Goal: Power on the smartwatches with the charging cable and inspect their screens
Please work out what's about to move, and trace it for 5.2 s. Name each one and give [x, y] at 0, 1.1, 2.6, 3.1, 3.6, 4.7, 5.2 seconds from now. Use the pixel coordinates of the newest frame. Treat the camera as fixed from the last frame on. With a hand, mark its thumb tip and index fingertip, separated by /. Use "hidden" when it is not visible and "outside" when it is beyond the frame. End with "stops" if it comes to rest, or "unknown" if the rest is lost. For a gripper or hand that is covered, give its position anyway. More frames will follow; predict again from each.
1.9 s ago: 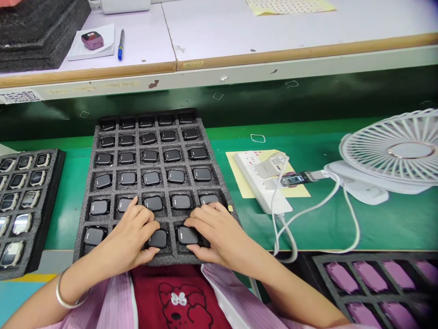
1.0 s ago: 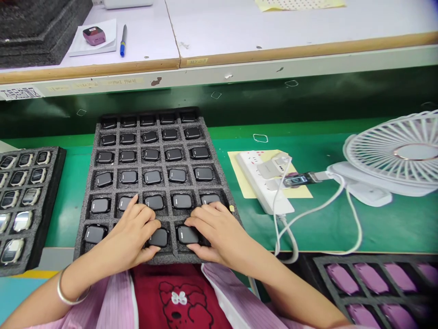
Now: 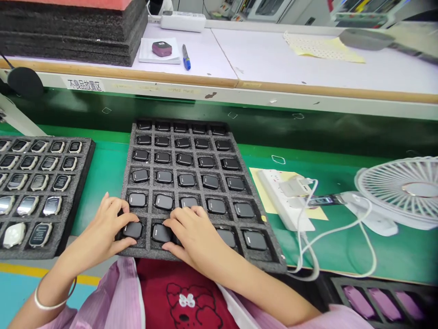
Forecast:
black foam tray of black smartwatches: [186, 187] [186, 187] [186, 187] [186, 187] [186, 187] [176, 188] [181, 210]
white charging cable: [332, 231] [332, 231] [332, 231] [332, 231] [332, 231] [332, 231] [338, 253]
left hand: [131, 232]/[137, 223] [131, 232]/[136, 221] [133, 234]/[136, 222] [133, 234]/[136, 222] [133, 234]/[135, 222] [124, 108]/[130, 128] unknown
right hand: [163, 246]/[166, 228] [162, 241]/[163, 228] [161, 241]/[162, 229] [161, 241]/[163, 229] [160, 241]/[163, 228] [250, 246]/[226, 245] [324, 234]/[302, 239]

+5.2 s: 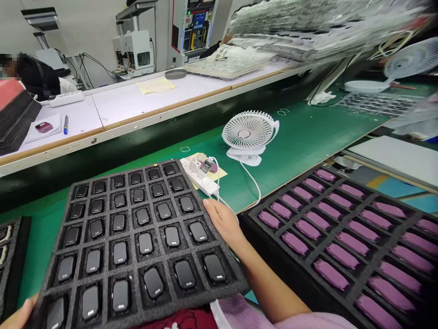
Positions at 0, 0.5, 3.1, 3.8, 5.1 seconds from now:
black foam tray of black smartwatches: [133, 236] [135, 237] [143, 232] stops
white charging cable: [222, 204] [238, 220] [123, 166] [104, 178] [100, 179]
white charging cable: [257, 186] [259, 231] [176, 181] [184, 169] [175, 166]
right hand: [202, 198]/[203, 208] [254, 235]/[240, 205] [139, 169]/[138, 168] [135, 173]/[137, 177] [127, 178]/[128, 182]

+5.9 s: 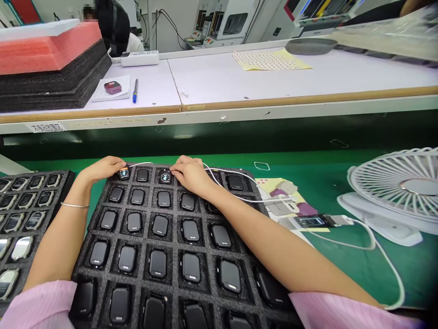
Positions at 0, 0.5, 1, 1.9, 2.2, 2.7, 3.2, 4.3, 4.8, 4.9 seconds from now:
white charging cable: [147, 164] [179, 153] [167, 162] [209, 153] [211, 155] [207, 158] [207, 158] [206, 158] [213, 153] [212, 153]
white charging cable: [236, 173] [235, 172] [238, 173] [246, 181] [271, 164] [252, 176] [245, 186] [266, 161] [270, 160] [271, 161]
left hand: [130, 164]/[126, 173] [145, 179]/[146, 179] [146, 170]/[145, 163] [152, 164]/[145, 171] [152, 163]/[146, 171] [152, 163]/[146, 171] [151, 163]/[144, 174] [189, 174]/[186, 175] [184, 178]/[189, 174] [186, 175]/[190, 167]
right hand: [173, 170]/[168, 173] [174, 171]/[169, 174] [173, 172]/[169, 175] [254, 179]/[247, 181] [279, 171]/[268, 170] [258, 178]/[252, 179] [249, 185]/[241, 185] [248, 174]/[241, 181] stops

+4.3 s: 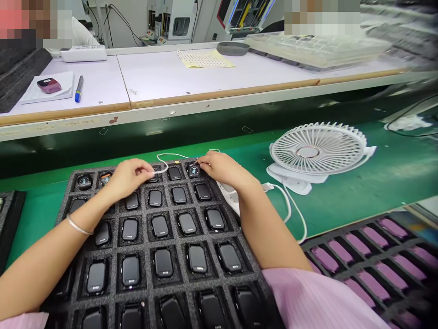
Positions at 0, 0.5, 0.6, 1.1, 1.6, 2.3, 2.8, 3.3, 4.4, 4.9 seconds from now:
white charging cable: [164, 155] [170, 150] [170, 150] [176, 146] [174, 148] [171, 148] [169, 148] [168, 148] [126, 178] [150, 154]
white charging cable: [214, 151] [216, 149] [217, 149] [181, 175] [179, 163] [176, 164] [178, 173] [182, 169] [175, 169] [281, 220]
left hand: [151, 174]/[149, 175] [149, 178]/[153, 173] [150, 175]/[153, 166] [154, 163]/[152, 172] [151, 164]/[151, 173] [148, 164]/[149, 172] [148, 164]/[151, 172] [148, 164]/[150, 166] [77, 211]/[76, 211] [146, 154]/[150, 156]
right hand: [202, 164]/[199, 171] [203, 163]/[199, 170] [203, 163]/[198, 169] [185, 173]/[180, 175] [182, 164]/[178, 168] [181, 161]/[175, 165] [180, 173]/[174, 175] [183, 167]/[179, 171] [168, 177]/[169, 173] [167, 177]/[169, 171]

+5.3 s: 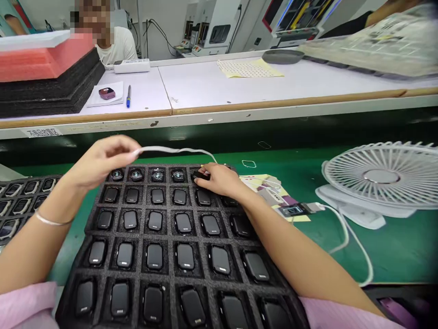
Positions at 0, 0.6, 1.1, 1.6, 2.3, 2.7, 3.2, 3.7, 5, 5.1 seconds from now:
white charging cable: [179, 151] [166, 169] [165, 170] [164, 170] [164, 171] [164, 170] [173, 170] [171, 162] stops
white charging cable: [342, 245] [238, 188] [235, 188] [336, 246] [335, 248] [265, 191] [339, 245] stops
black smartwatch: [201, 175] [219, 165] [214, 166] [203, 177] stops
left hand: [145, 159]/[140, 159] [118, 195]/[117, 197] [117, 195]/[117, 188] unknown
right hand: [197, 178]/[199, 175] [218, 163]/[220, 168] [213, 161]/[208, 168] [196, 179]/[201, 176] stops

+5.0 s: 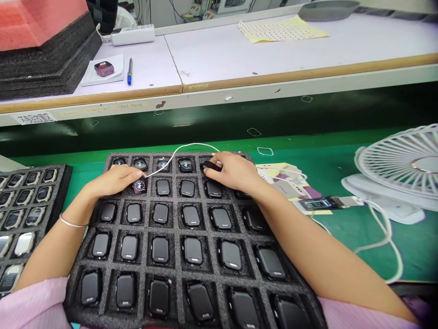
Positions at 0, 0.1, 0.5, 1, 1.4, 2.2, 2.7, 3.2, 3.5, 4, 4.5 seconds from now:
white charging cable: [178, 149] [178, 149] [181, 146] [179, 147] [183, 151] [194, 145] stops
white charging cable: [373, 245] [374, 245] [381, 243] [379, 244] [379, 243] [402, 247] [394, 245] [398, 247] [395, 247] [390, 245] [255, 152]
black smartwatch: [211, 166] [211, 166] [211, 165] [211, 164] [210, 164] [229, 154] [219, 155] [220, 156] [221, 157] [217, 157] [216, 164]
left hand: [145, 174]/[147, 180] [145, 174]/[146, 180] [145, 174]/[146, 178] [144, 175]/[146, 179] [155, 178]/[154, 178] [165, 170]/[163, 171] [169, 175]/[162, 186] [166, 174]/[163, 184] [167, 174]/[161, 184] [165, 174]/[159, 185] [167, 171]/[165, 173]
right hand: [206, 168]/[210, 166] [206, 168]/[210, 166] [207, 168]/[209, 164] [206, 168]/[208, 165] [206, 167]/[209, 164] [220, 150]/[236, 154] [215, 155]/[219, 160] [218, 154]/[221, 160] [218, 154]/[223, 159] [213, 154]/[219, 157] [252, 154]/[240, 149]

